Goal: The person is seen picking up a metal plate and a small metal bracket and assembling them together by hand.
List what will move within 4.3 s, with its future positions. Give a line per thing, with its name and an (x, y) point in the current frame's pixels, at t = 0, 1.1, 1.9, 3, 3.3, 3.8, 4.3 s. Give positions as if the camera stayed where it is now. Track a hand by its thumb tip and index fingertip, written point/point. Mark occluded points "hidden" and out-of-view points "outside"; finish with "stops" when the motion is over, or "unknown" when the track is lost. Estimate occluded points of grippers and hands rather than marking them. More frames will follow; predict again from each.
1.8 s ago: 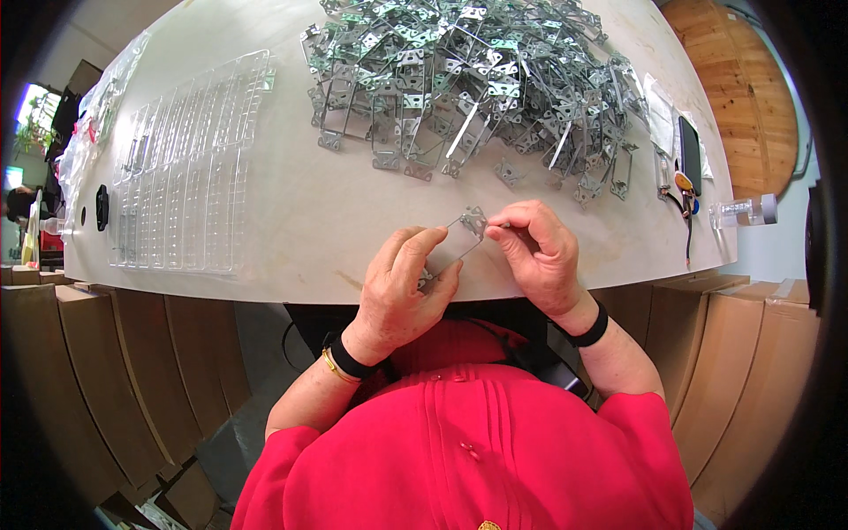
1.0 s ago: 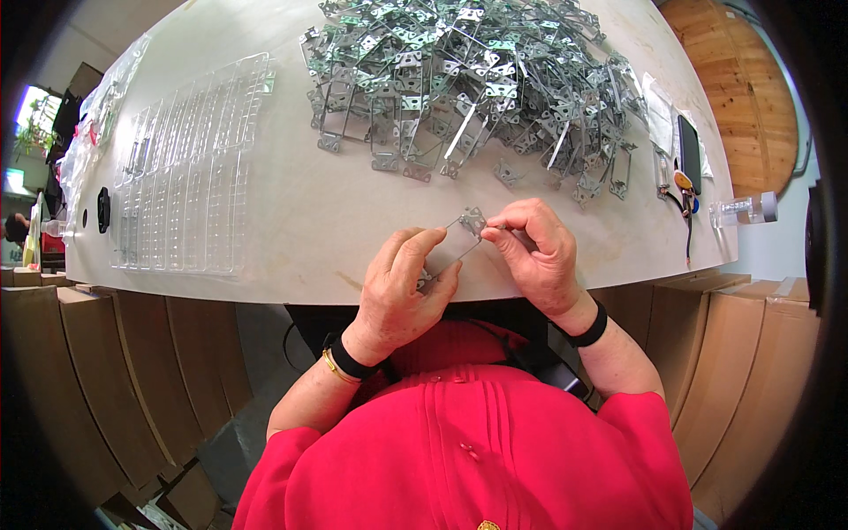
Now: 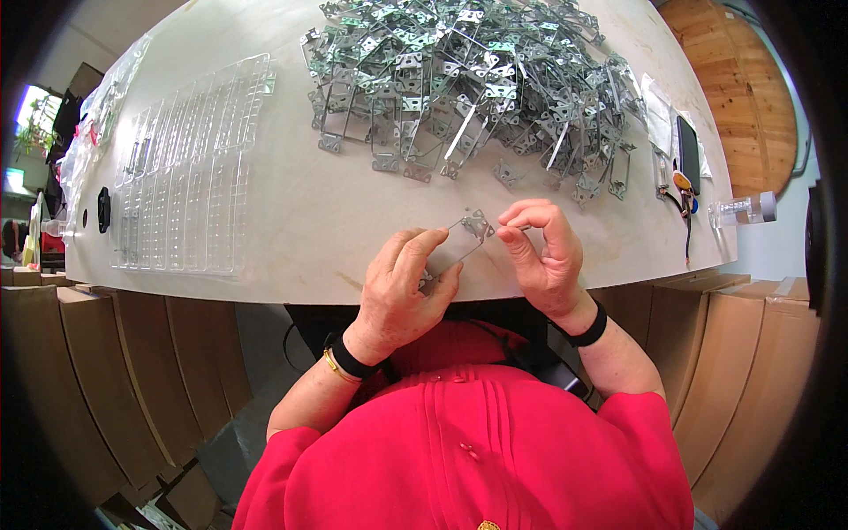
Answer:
rectangular metal bracket: (450, 250) (438, 237) (414, 223) (376, 219) (370, 216) (253, 192) (127, 237)
left hand: (449, 265)/(444, 232) (437, 243)/(442, 229) (449, 242)/(435, 227) (390, 251)/(367, 242) (374, 245)/(361, 238) (266, 227)/(258, 229) (125, 254)/(124, 257)
right hand: (494, 233)/(512, 226) (491, 223)/(501, 217) (503, 220)/(507, 222) (507, 218)/(514, 219) (508, 217)/(513, 218) (507, 213)/(515, 215) (512, 208)/(520, 210)

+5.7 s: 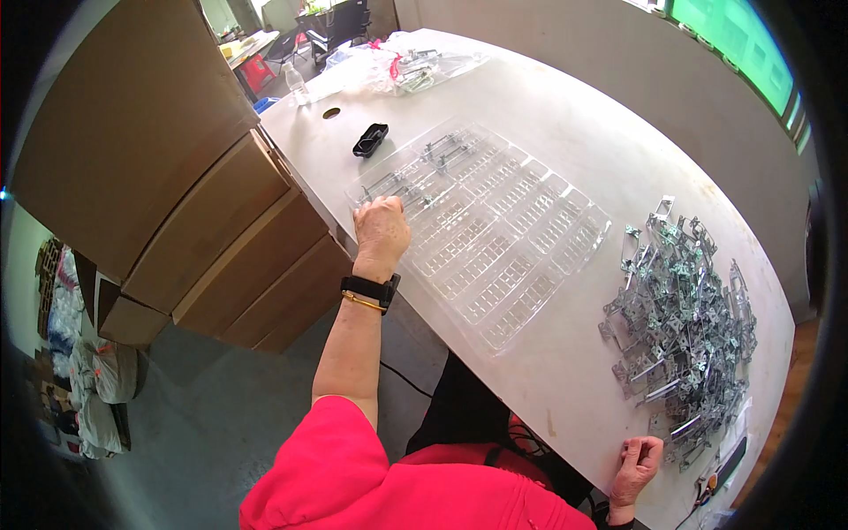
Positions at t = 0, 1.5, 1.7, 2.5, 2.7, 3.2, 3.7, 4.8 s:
left hand: (397, 218)/(399, 213) (373, 246)/(367, 226) (378, 251)/(368, 230) (389, 255)/(377, 232) stops

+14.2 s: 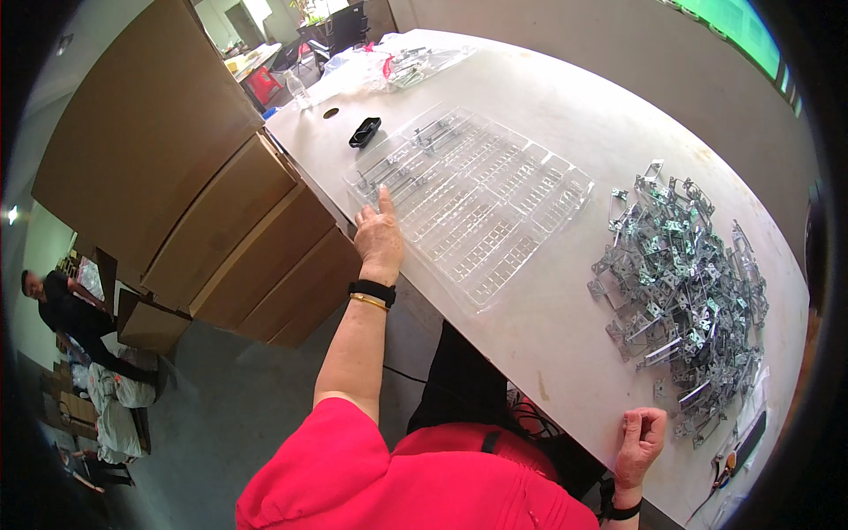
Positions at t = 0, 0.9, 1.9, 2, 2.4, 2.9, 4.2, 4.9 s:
rectangular metal bracket: hidden hidden (639, 339) (639, 339) (639, 334) (645, 325) (599, 387) (599, 385)
left hand: (385, 225)/(381, 189) (391, 235)/(362, 209) (560, 334)/(576, 293) (589, 361)/(610, 324) (630, 362)/(635, 342) (638, 345)/(634, 336) (577, 384)/(582, 370) (579, 353)/(582, 348)
right hand: (634, 413)/(635, 418) (633, 413)/(634, 419) (617, 415)/(626, 413) (616, 415)/(625, 414) (612, 416)/(619, 416) (611, 415)/(618, 415) (626, 409)/(632, 404) (628, 408)/(634, 401)

